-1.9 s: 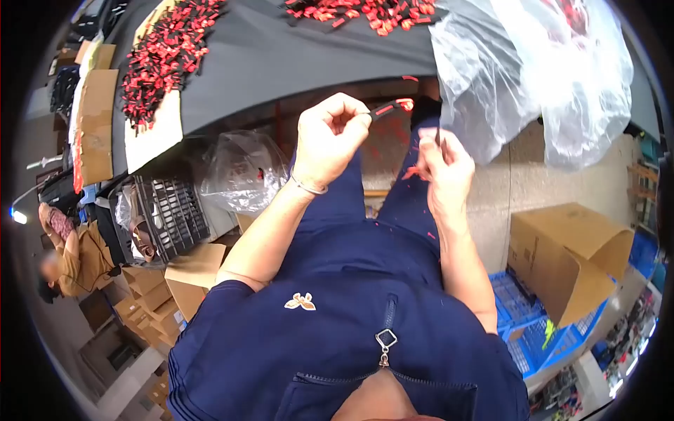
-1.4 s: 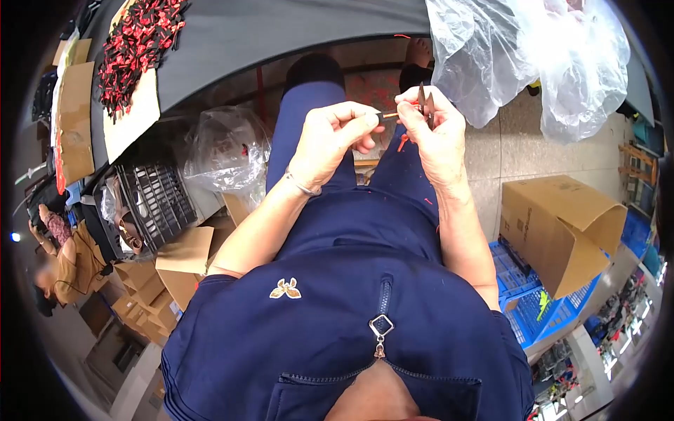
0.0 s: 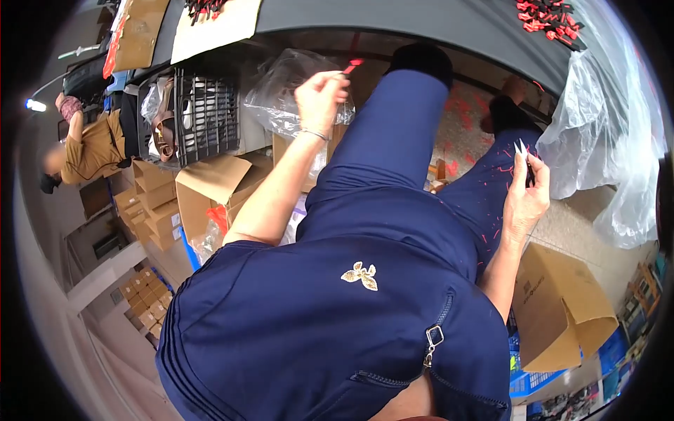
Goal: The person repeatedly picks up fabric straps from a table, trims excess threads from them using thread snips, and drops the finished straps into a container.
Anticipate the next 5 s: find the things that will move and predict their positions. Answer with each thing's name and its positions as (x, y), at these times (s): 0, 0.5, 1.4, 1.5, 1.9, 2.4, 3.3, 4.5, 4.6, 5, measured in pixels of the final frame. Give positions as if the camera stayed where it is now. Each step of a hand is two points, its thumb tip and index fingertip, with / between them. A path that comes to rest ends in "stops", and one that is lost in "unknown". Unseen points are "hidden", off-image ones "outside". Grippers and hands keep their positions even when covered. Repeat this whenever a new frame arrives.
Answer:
metal thread snips: (526, 163) (520, 152) (529, 155) (528, 156) (545, 177) (534, 178) stops
black and red fabric strap: hidden hidden outside outside (532, 118) (535, 154) (530, 159) (522, 163) (522, 161) (520, 167)
left hand: (338, 76)/(343, 74) (314, 98)/(317, 91) outside outside/(485, 3) (513, 116)/(516, 116) (516, 152)/(517, 156) (512, 150)/(512, 159) (509, 156)/(515, 158) (509, 154)/(514, 156) (509, 158)/(514, 163)
right hand: (520, 156)/(526, 156) (509, 147)/(530, 145) (530, 155)/(537, 153) (529, 157)/(536, 154) (527, 168)/(548, 163) (525, 176)/(543, 175) (528, 179)/(547, 180) (528, 185)/(543, 183) stops

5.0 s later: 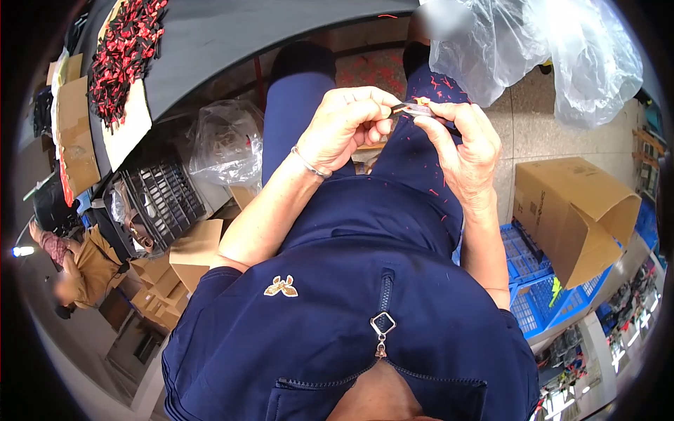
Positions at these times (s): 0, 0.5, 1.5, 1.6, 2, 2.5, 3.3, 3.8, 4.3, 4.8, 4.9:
metal thread snips: (430, 114) (442, 108) (439, 100) (442, 107) (424, 116) (438, 103) (433, 93) (438, 93) (440, 94) (433, 105) (441, 115)
black and red fabric strap: (404, 107) (407, 109) (404, 100) (402, 99) (407, 105) (316, 78) hidden hidden hidden hidden hidden
black and red fabric strap: hidden hidden hidden hidden hidden hidden hidden hidden hidden (370, 44) (380, 62)
left hand: (383, 107)/(397, 108) (387, 110)/(400, 109) (388, 111)/(392, 108) (386, 108)/(390, 105) (392, 113)/(396, 112) (303, 93)/(307, 90) (252, 111)/(256, 116) outside outside (348, 59)/(359, 52) (358, 75)/(367, 68)
right hand: (420, 119)/(433, 107) (428, 105)/(440, 95) (422, 101)/(437, 81) (428, 109)/(437, 97) (415, 119)/(430, 116) (428, 103)/(437, 101) (416, 94)/(436, 77) (430, 92)/(441, 83) (435, 94)/(444, 85) (412, 109)/(434, 89) (413, 118)/(444, 91)

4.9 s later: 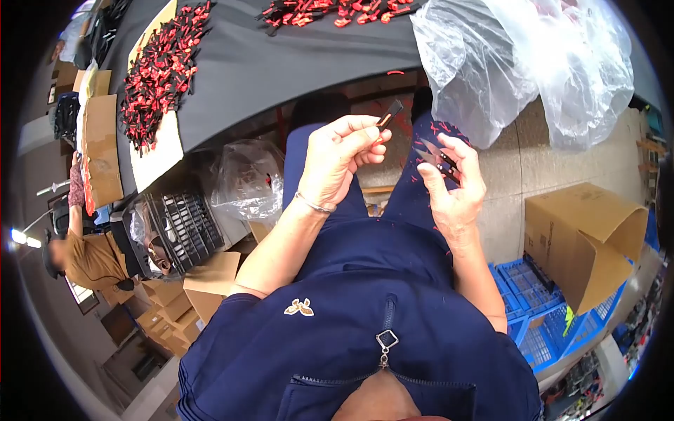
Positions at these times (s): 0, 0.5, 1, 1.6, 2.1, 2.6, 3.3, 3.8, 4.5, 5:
black and red fabric strap: (388, 117) (405, 135) (413, 139) (418, 138) (419, 139) (421, 143) (421, 157) (416, 151) (410, 158) (399, 155)
left hand: (370, 129)/(378, 121) (392, 147)/(400, 141) (398, 156)/(407, 150) (404, 157)/(409, 149) (406, 159)/(411, 150) (408, 157)/(412, 150) (413, 167)/(414, 157) (407, 161)/(410, 155) (403, 161)/(409, 158) (391, 161)/(396, 156)
right hand: (416, 164)/(442, 138) (425, 163)/(442, 152) (423, 162)/(440, 151) (426, 159)/(441, 147) (425, 160)/(440, 150) (439, 156)/(452, 151) (427, 152)/(430, 148) (436, 160)/(445, 152) (429, 163)/(441, 161) (424, 160)/(432, 160)

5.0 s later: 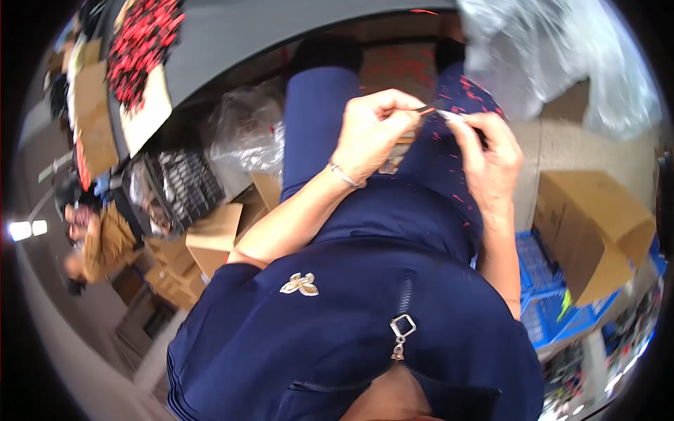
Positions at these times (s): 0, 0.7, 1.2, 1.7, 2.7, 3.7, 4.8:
metal thread snips: (457, 119) (465, 93) (460, 88) (468, 91) (476, 105) (474, 96) (467, 114)
black and red fabric strap: hidden hidden hidden hidden (427, 73) (448, 102) (443, 102)
left hand: (414, 117)/(421, 112) (265, 152)/(260, 153) (254, 83)/(252, 68) outside (421, 94)/(424, 79) (433, 111)/(450, 90) (431, 111)/(437, 107)
right hand: (455, 121)/(464, 122) (455, 89)/(464, 87) (447, 91)/(467, 78) (462, 90)/(474, 85) (456, 108)/(478, 93) (454, 95)/(458, 88) (459, 117)/(478, 114)

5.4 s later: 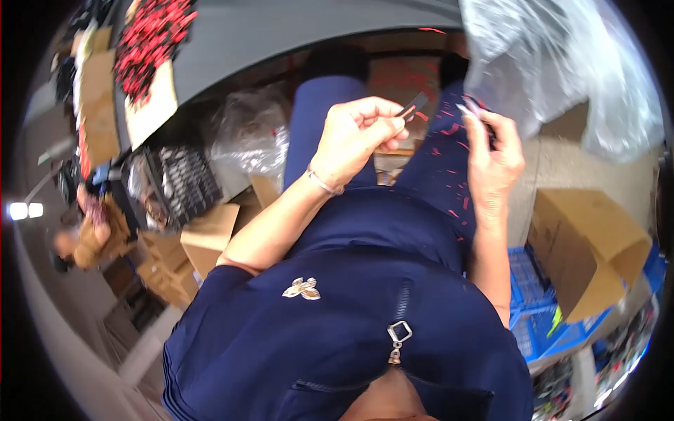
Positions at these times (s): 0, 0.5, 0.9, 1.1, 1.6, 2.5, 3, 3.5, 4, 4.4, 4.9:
metal thread snips: (476, 115) (462, 108) (462, 106) (462, 105) (472, 108) (469, 124) (458, 115) (451, 120) (449, 118) (461, 117) (481, 113)
black and red fabric strap: (411, 109) (238, 114) hidden hidden hidden hidden hidden hidden hidden hidden hidden
black and red fabric strap: hidden hidden hidden hidden hidden (402, 50) (424, 103) (436, 102) (442, 104) (440, 108) (442, 119)
left hand: (399, 120)/(403, 115) (238, 120)/(239, 118) (257, 149)/(257, 148) (261, 115)/(263, 103) outside (370, 20)/(381, 19) (407, 95)/(413, 85) (407, 103)/(416, 105) (416, 107)/(424, 107) (417, 109)/(425, 109) (429, 131)/(435, 111)
right hand: (468, 118)/(479, 117) (450, 103)/(464, 102) (445, 104)/(464, 99) (447, 104)/(466, 97) (470, 108)/(478, 103) (440, 111)/(458, 97) (437, 113)/(438, 109) (443, 127)/(464, 117) (445, 125)/(461, 120) (455, 116)/(466, 114) (456, 106)/(458, 120)

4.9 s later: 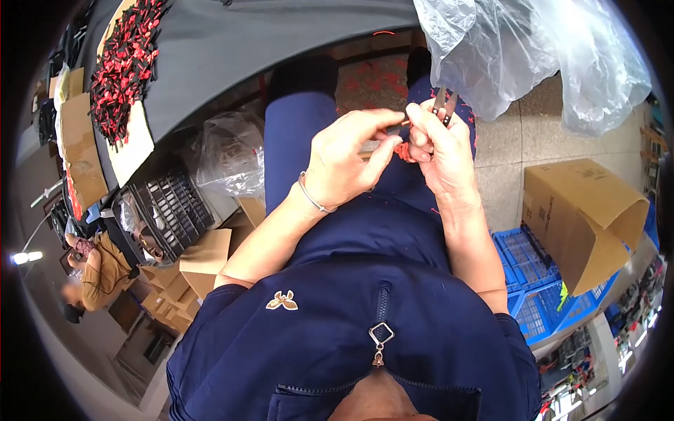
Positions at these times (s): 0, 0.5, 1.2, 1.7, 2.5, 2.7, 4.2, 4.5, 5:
metal thread snips: (443, 108) (433, 129) (418, 129) (434, 119) (415, 128) (439, 110) (436, 105) (436, 105) (445, 111)
black and red fabric strap: (404, 122) (398, 116) (406, 124) (393, 111) (400, 121) (374, 114) hidden hidden hidden
left hand: (393, 136)/(396, 116) (377, 117)/(383, 122) (384, 125)/(391, 127) (374, 114)/(381, 117) (383, 121)/(390, 125) (356, 115)/(363, 120) outside outside (286, 15)/(276, 14)
right hand: (417, 106)/(421, 120) (415, 123)/(431, 113) (411, 132)/(430, 124) (428, 127)/(437, 121) (411, 128)/(426, 128) (429, 114)/(442, 111) (429, 105)/(440, 96) stops

